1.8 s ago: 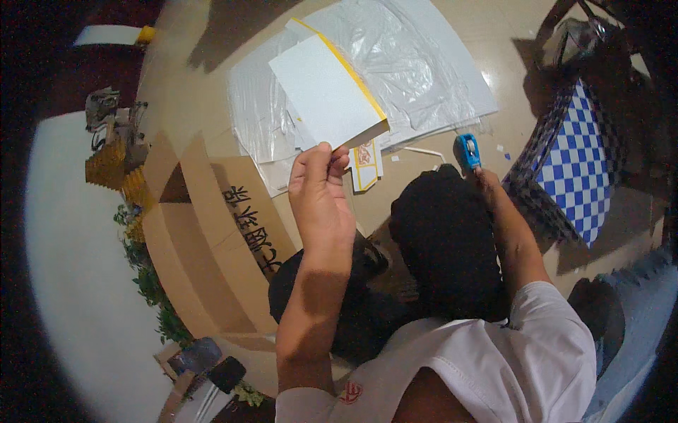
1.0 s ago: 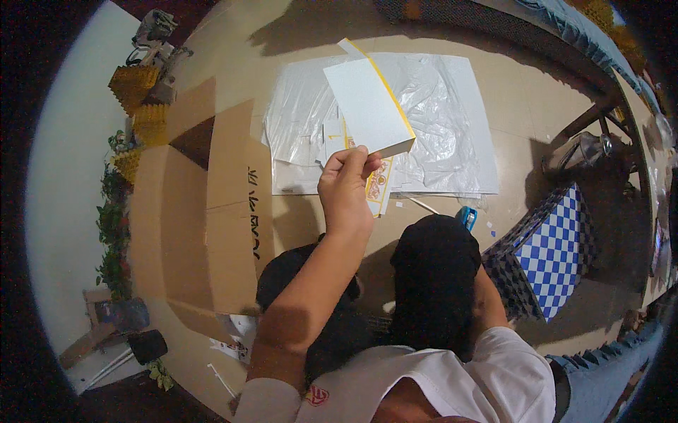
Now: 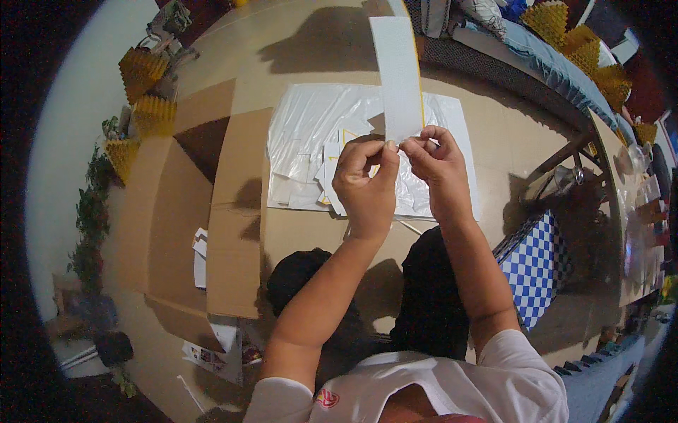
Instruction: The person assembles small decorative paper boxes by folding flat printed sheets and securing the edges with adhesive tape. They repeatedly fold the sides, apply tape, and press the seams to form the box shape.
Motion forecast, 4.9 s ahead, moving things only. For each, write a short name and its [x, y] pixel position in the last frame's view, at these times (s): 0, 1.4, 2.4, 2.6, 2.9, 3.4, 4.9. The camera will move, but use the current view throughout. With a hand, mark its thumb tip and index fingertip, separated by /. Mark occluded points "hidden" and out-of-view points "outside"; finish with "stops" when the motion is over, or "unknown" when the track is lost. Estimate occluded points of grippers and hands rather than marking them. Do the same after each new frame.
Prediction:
white paper box with yellow trim and printed pattern: [398, 76] [386, 74] [417, 172] [408, 175] [406, 178] stops
left hand: [391, 149]/[386, 149] [378, 141]/[380, 146] [407, 149]/[408, 153] [400, 143]/[399, 137] [397, 141]/[393, 130] [393, 138]/[393, 135] [388, 134]/[389, 135]
right hand: [410, 143]/[422, 135] [411, 144]/[424, 111] [439, 116]/[416, 112] [429, 122]/[407, 118] [425, 124]/[403, 121] [419, 129]/[400, 127] [418, 136]/[403, 128]

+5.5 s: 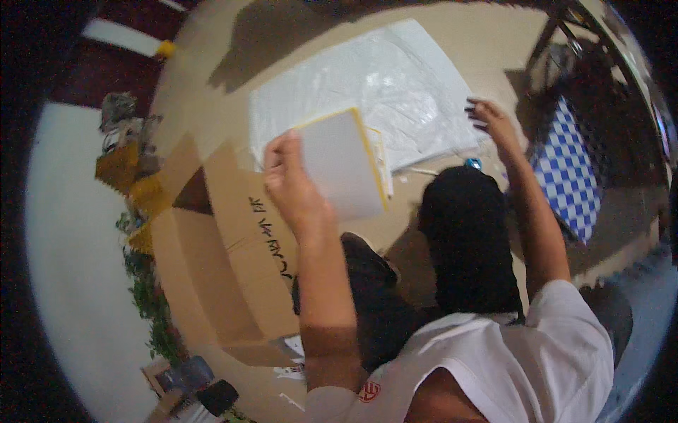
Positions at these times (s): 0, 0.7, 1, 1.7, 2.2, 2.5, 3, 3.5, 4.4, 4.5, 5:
white paper box with yellow trim and printed pattern: [339, 166] [367, 154] [365, 155] [375, 149] [345, 128] [305, 116] [263, 146] [291, 103] [339, 163] [338, 170] [334, 174]
left hand: [289, 135]/[296, 138] [320, 126]/[322, 128] [317, 129]/[320, 130] [333, 114]/[339, 115] [322, 125]/[320, 128] [317, 138]/[310, 138] [334, 160]/[319, 157] [289, 153]/[286, 153] [288, 141]/[290, 135] [305, 142]/[308, 138] [318, 145]/[318, 144]
right hand: [478, 108]/[469, 102] [474, 183]/[474, 186] [475, 185]/[473, 188] [488, 206]/[489, 207] [401, 93]/[395, 66] [330, 118]/[330, 89] [319, 122]/[327, 94] [309, 120]/[314, 65] [327, 120]/[306, 108] [326, 133]/[303, 114] [338, 149]/[321, 124]

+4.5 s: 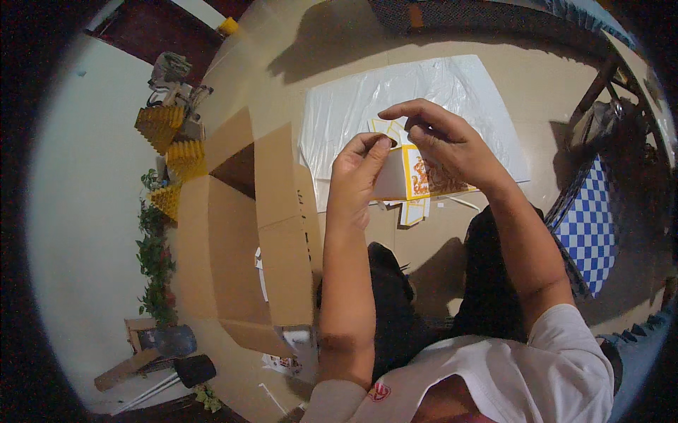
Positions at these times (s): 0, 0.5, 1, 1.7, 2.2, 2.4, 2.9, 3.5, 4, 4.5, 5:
white paper box with yellow trim and printed pattern: [408, 172] [400, 175] [411, 188] [423, 185] [392, 109] [387, 112] [388, 115] [404, 149] [438, 164] [446, 163] [440, 163]
left hand: [384, 140]/[385, 137] [394, 146]/[392, 145] [410, 159]/[407, 155] [429, 178]/[415, 159] [406, 146]/[379, 135] [411, 148]/[390, 136] [419, 153]/[417, 158] [403, 154]/[399, 146] [428, 168]/[425, 170] [439, 168]/[436, 172] [434, 168]/[431, 170]
right hand: [409, 136]/[391, 115] [411, 154]/[399, 129] [413, 175]/[409, 155] [427, 176]/[424, 158] [420, 141]/[420, 117] [419, 147]/[415, 117] [426, 157]/[416, 120] [512, 174]/[509, 168] [502, 229]/[503, 224] [499, 224]/[500, 226] [499, 228]/[495, 231]

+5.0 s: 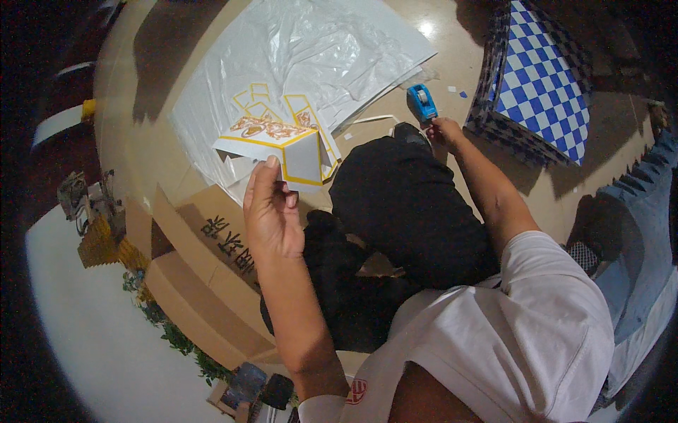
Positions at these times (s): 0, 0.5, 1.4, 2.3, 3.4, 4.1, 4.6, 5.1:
white paper box with yellow trim and printed pattern: [275, 146] [248, 155] [154, 200] [164, 199] [142, 214] [167, 192] [236, 187] [249, 211]
left hand: [270, 160]/[272, 161] [261, 162]/[261, 163] [221, 198]/[224, 198] [220, 198]/[234, 191] [229, 213]/[226, 204] [225, 207]/[237, 195] [321, 244]/[309, 230] [337, 247]/[333, 229]
right hand: [430, 119]/[428, 123] [427, 130]/[430, 128] [232, 194]/[208, 144] [238, 192]/[217, 153] [233, 196]/[213, 155] [248, 190]/[239, 146] [191, 153]/[194, 61] [224, 232]/[197, 154]

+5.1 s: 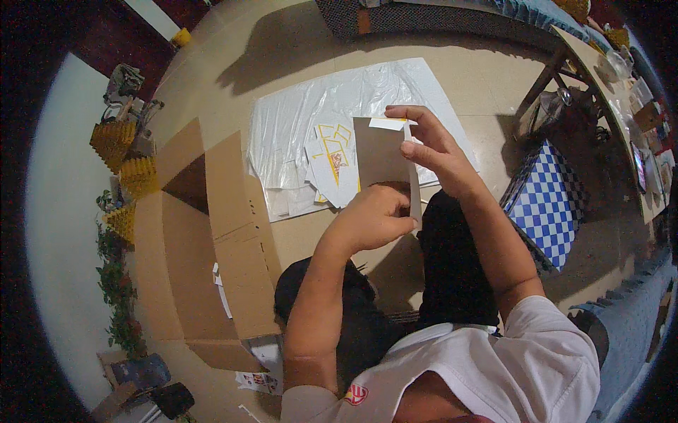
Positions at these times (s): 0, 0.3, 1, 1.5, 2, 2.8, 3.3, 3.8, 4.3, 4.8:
white paper box with yellow trim and printed pattern: [387, 164] [400, 174] [401, 176] [399, 175] [400, 175] [402, 165] [390, 167] [395, 168] [391, 170] [387, 167]
left hand: [411, 226]/[406, 219] [386, 149]/[396, 149] [386, 139]/[391, 134] [386, 134]/[391, 136] [392, 133]/[394, 135] [390, 138]/[388, 134] [386, 155]/[378, 152] [389, 157]/[382, 154] [387, 157]/[380, 156] [388, 153]/[383, 150]
right hand: [405, 147]/[392, 113] [404, 152]/[397, 114] [403, 142]/[392, 105] [401, 140]/[392, 104] [407, 134]/[391, 116] [418, 120]/[405, 105] [462, 213]/[463, 207] [454, 214]/[456, 214] [457, 218]/[451, 220] [450, 230]/[451, 231]

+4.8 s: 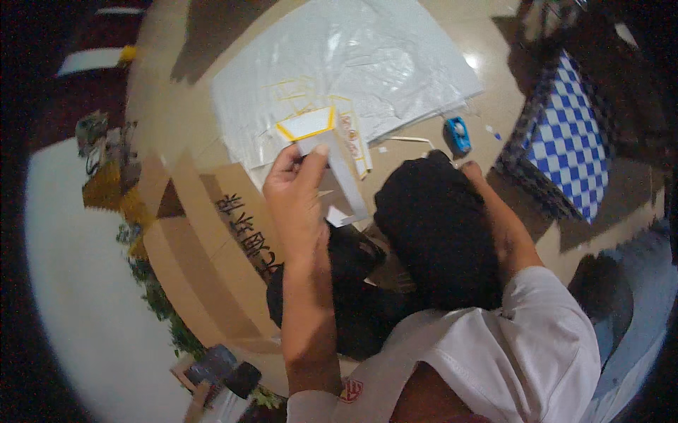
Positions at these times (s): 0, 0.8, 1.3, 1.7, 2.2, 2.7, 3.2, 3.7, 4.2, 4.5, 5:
white paper box with yellow trim and printed pattern: [326, 164] [211, 193] [210, 217] [214, 211] [234, 184] [245, 166] [298, 211] [362, 234] [394, 234] [400, 231] [405, 225]
left hand: [319, 147]/[316, 139] [271, 188]/[258, 194] [272, 217]/[266, 228] [284, 211]/[269, 217] [277, 195]/[264, 184] [277, 213]/[275, 183] [282, 228]/[295, 206] [343, 228]/[326, 173] [382, 231]/[353, 168] [392, 226]/[354, 173] [397, 221]/[378, 191]
right hand: [460, 162]/[462, 163] [272, 182]/[268, 114] [264, 200]/[265, 156] [270, 191]/[268, 161] [281, 196]/[261, 144] [314, 203]/[283, 113] [319, 193]/[288, 140] [367, 214]/[354, 189] [401, 217]/[385, 195] [406, 214]/[401, 193] [411, 218]/[416, 200]

